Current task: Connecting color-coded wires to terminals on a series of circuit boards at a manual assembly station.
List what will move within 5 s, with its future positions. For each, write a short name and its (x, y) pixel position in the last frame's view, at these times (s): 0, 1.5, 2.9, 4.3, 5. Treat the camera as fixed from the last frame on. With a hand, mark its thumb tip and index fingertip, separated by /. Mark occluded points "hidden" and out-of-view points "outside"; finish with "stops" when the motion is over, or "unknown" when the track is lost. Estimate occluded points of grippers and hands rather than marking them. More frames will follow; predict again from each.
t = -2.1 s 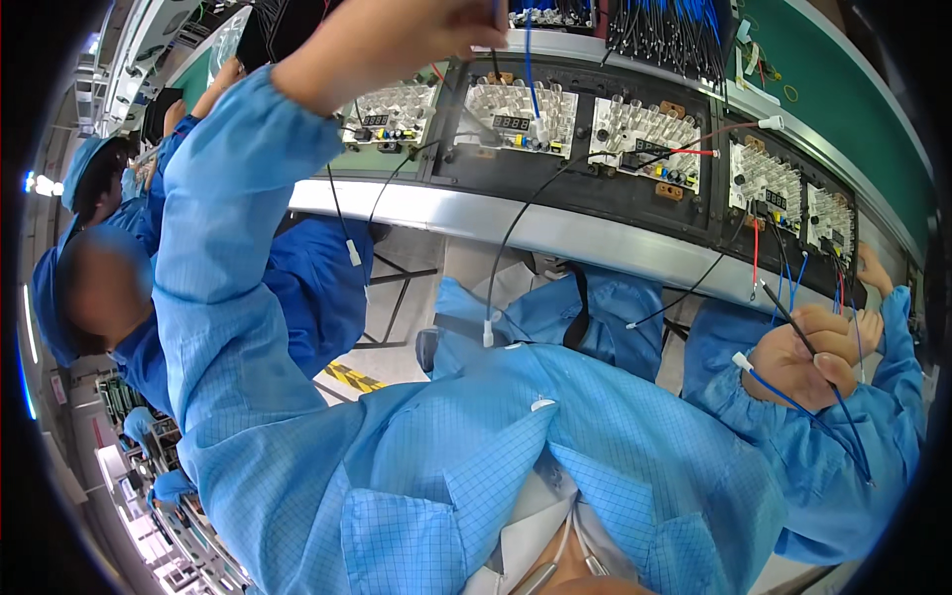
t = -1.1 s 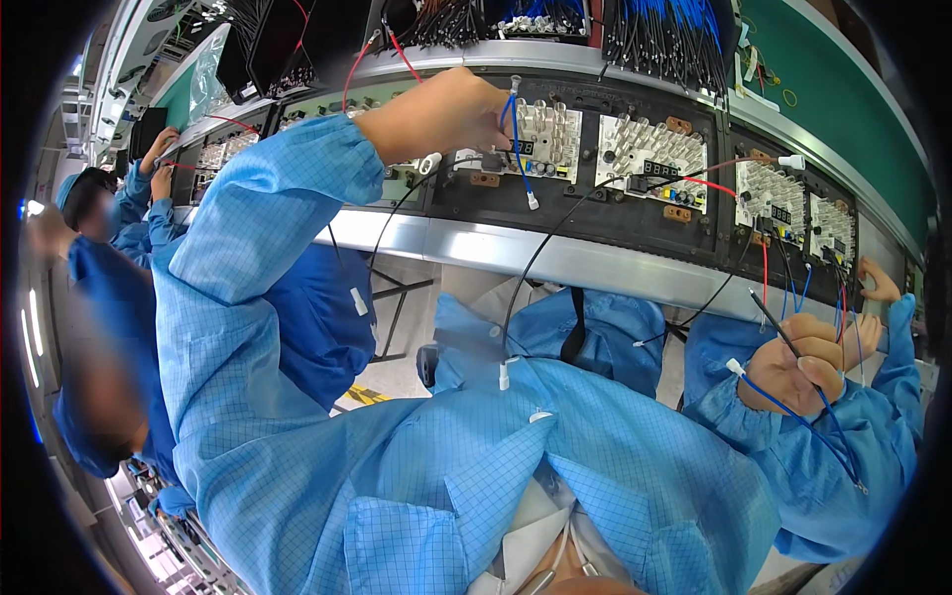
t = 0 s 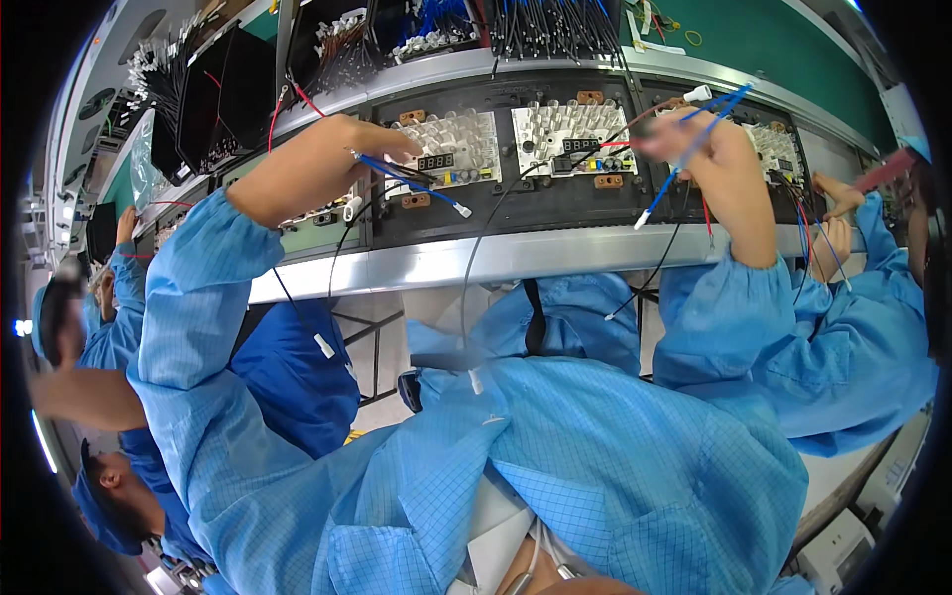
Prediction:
forked blue wire with ring terminal: (702, 131) (548, 99) hidden (676, 84) (676, 84)
forked blue wire with ring terminal: (399, 174) (470, 142) stops
long blue wire with white connector: hidden hidden (821, 98) (494, 81) (488, 129)
long blue wire with white connector: hidden hidden (851, 130) (784, 267) (775, 222)
left hand: (364, 167)/(411, 150) (505, 8)/(459, 12) (716, 159)/(714, 133) (484, 120)/(482, 115) (482, 124)/(480, 116)
right hand: (667, 128)/(656, 123) (568, 117)/(552, 108) (789, 121)/(737, 56) (720, 209)/(688, 180) (725, 170)/(705, 163)

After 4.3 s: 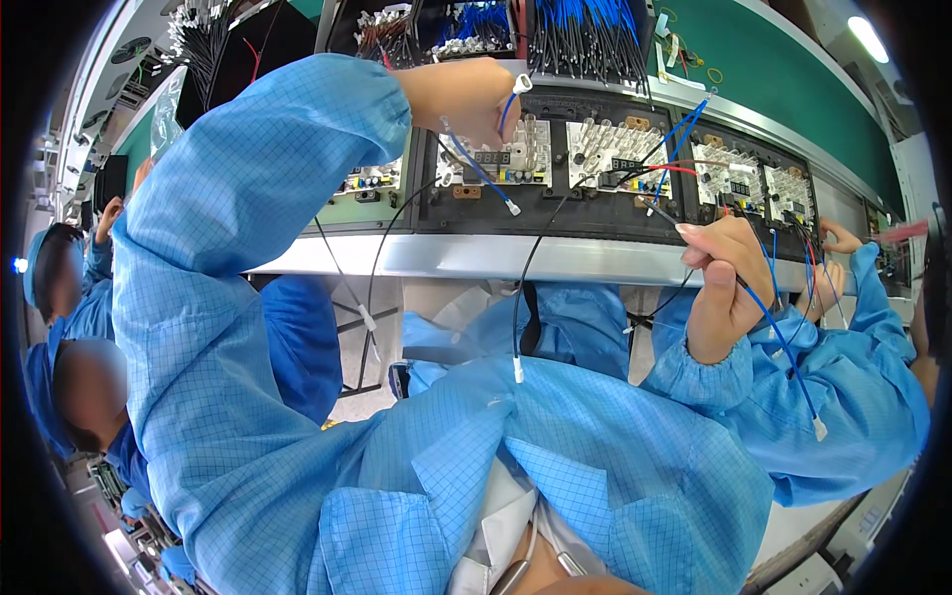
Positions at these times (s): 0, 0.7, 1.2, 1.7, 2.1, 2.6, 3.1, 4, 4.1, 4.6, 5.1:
long blue wire with white connector: (507, 107) (495, 153) (538, 153) (570, 185) (596, 190) stops
long blue wire with white connector: (768, 317) (762, 275) (710, 220) (683, 228) (676, 216) (684, 224) (694, 229) (706, 245) (714, 240) (732, 270) (732, 270)
left hand: (492, 144)/(490, 139) (489, 147)/(488, 140) (495, 172)/(499, 160) (501, 138)/(520, 155) (508, 117)/(544, 135) (474, 103)/(518, 109) (457, 92)/(508, 94) outside outside (263, 53)/(271, 48) (276, 40)/(283, 31)
right hand: (711, 257)/(683, 226) (720, 219)/(701, 211) (668, 207)/(670, 200) (664, 199)/(655, 190) (663, 191)/(655, 182) (671, 199)/(664, 192) (675, 201)/(667, 194) (707, 227)/(695, 209) (728, 230)/(712, 204) (806, 285)/(805, 262) (844, 320)/(848, 291)

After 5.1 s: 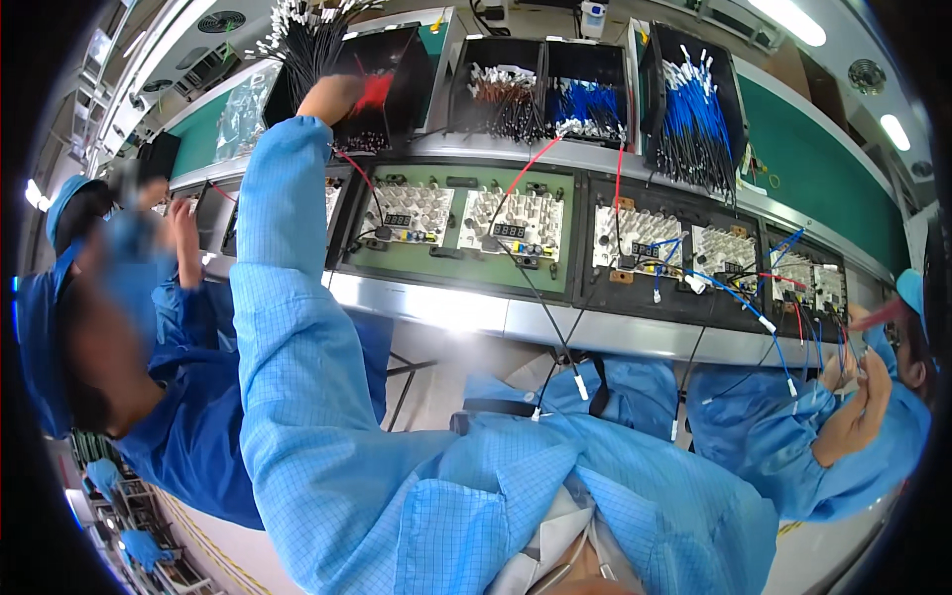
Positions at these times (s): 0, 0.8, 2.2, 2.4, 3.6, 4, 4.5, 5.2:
brown wire with white connector: hidden hidden hidden hidden (363, 186) (350, 200) (379, 192) (395, 225)
brown wire with white connector: hidden hidden hidden hidden (663, 89) (722, 148) (669, 188) (556, 220)
left hand: (354, 86)/(361, 79) (494, 104)/(478, 97) outside (793, 6)/(781, 10) (398, 211)/(403, 206) (388, 223)/(392, 217) (398, 223)/(399, 218) (415, 233)/(415, 228)
right hand: (868, 383)/(873, 355) (874, 414)/(881, 386) unknown

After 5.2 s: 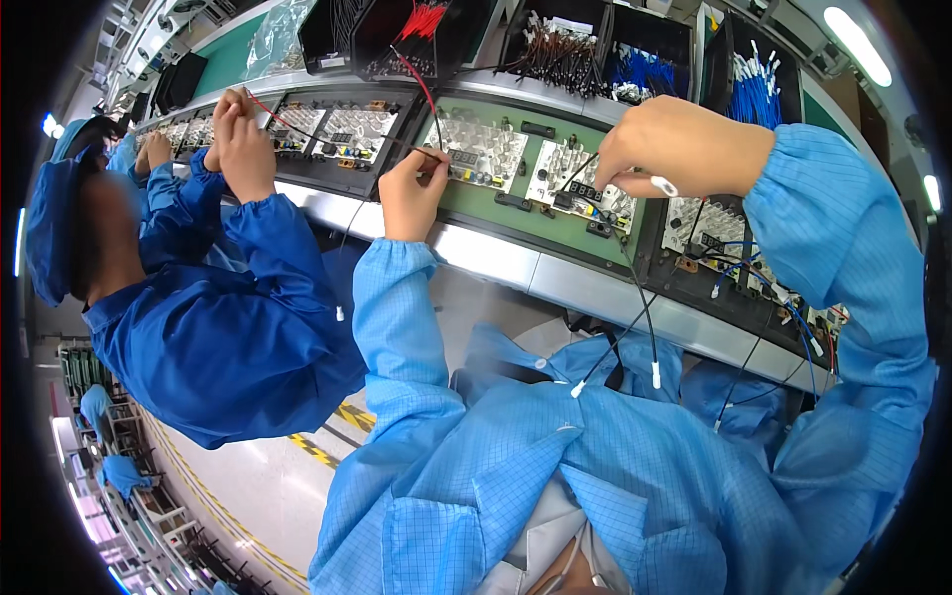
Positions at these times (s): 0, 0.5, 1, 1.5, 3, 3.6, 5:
brown wire with white connector: (422, 152) (438, 153) (475, 165) (414, 144) (505, 125) stops
brown wire with white connector: (628, 176) (661, 168) (659, 165) (645, 155) (632, 220) stops
left hand: (442, 164)/(443, 159) (452, 170)/(453, 153) (462, 175)/(468, 157) (440, 162)/(439, 160) (442, 164)/(442, 160) (436, 159)/(437, 153) (466, 204)/(474, 201)
right hand: (628, 175)/(613, 175) (631, 181)/(610, 188) (625, 186)/(607, 187) (622, 181)/(608, 175) (620, 134)/(596, 126) (657, 56)/(669, 47) outside

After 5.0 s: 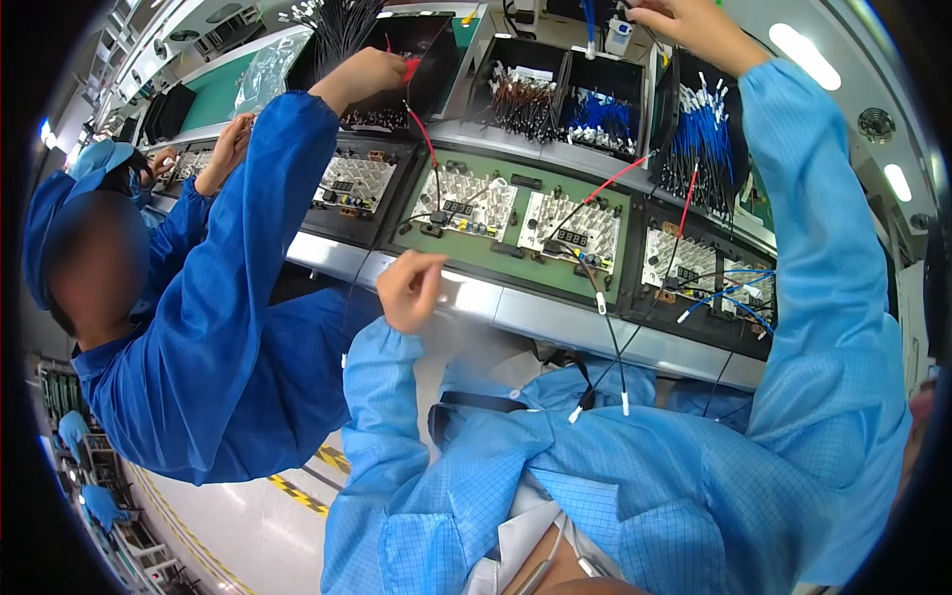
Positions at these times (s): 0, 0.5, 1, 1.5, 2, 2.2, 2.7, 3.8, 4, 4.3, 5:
forked blue wire with ring terminal: (589, 21) (393, 367) (362, 199) (426, 175) (428, 187) (436, 188) (464, 189) (433, 206) stops
forked blue wire with ring terminal: (592, 21) (387, 377) (450, 228) (541, 51) (514, 55) (514, 58) (598, 162) (665, 250) (651, 249) (656, 255) (660, 265)
left hand: (437, 257)/(443, 254) (455, 242)/(438, 251) (380, 199)/(378, 194) (432, 188)/(431, 181) (431, 196)/(430, 188) (437, 198)/(436, 193) (459, 197)/(451, 194) (399, 241)/(408, 220) (388, 258)/(399, 239) (378, 268)/(389, 249) (382, 263)/(395, 246)
right hand: (639, 20)/(640, 11) (495, 232)/(465, 214) (497, 75)/(501, 60) outside (529, 19)/(525, 17) (579, 64)/(575, 63) (661, 176)/(660, 172) (623, 257)/(621, 248) (613, 260)/(610, 253) (619, 266)/(614, 261) (629, 271)/(625, 264)

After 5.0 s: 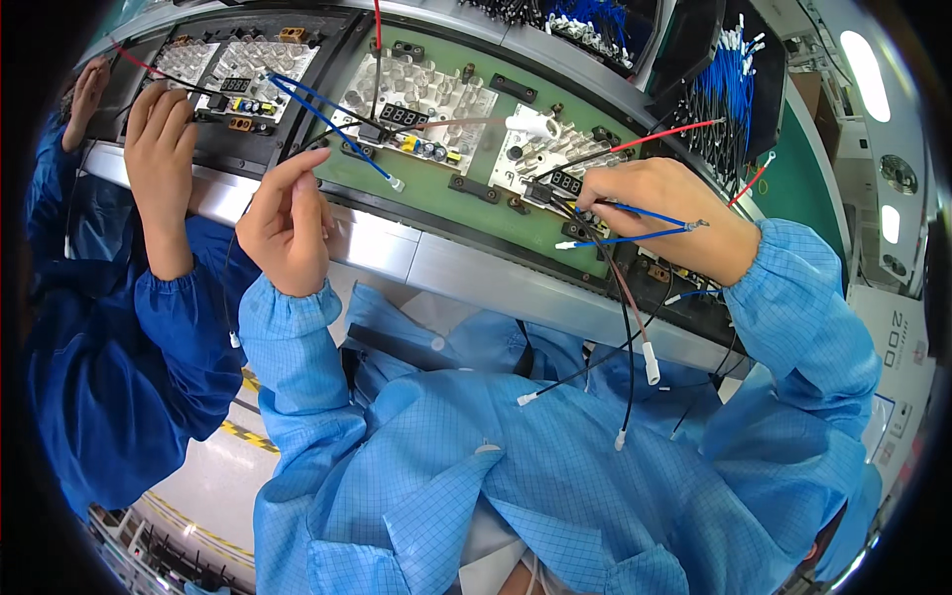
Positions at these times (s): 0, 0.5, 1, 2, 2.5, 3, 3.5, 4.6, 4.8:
forked blue wire with ring terminal: (646, 220) (649, 213) (657, 213) (569, 201) stops
left hand: (301, 174)/(319, 151) (327, 167)/(344, 148) (346, 170)/(361, 150) (357, 184)/(371, 166) (381, 171)/(399, 153) (445, 193)/(434, 129) (432, 184)/(414, 122) (407, 177)/(388, 126) (406, 178)/(387, 131)
right hand: (603, 212)/(601, 202) (616, 208)/(609, 199) (618, 205)/(612, 200) (755, 50)/(747, 64) (700, 98)/(724, 114) (716, 82)/(726, 97) (709, 85)/(719, 89) (688, 61)/(705, 69) (689, 46)/(713, 60)

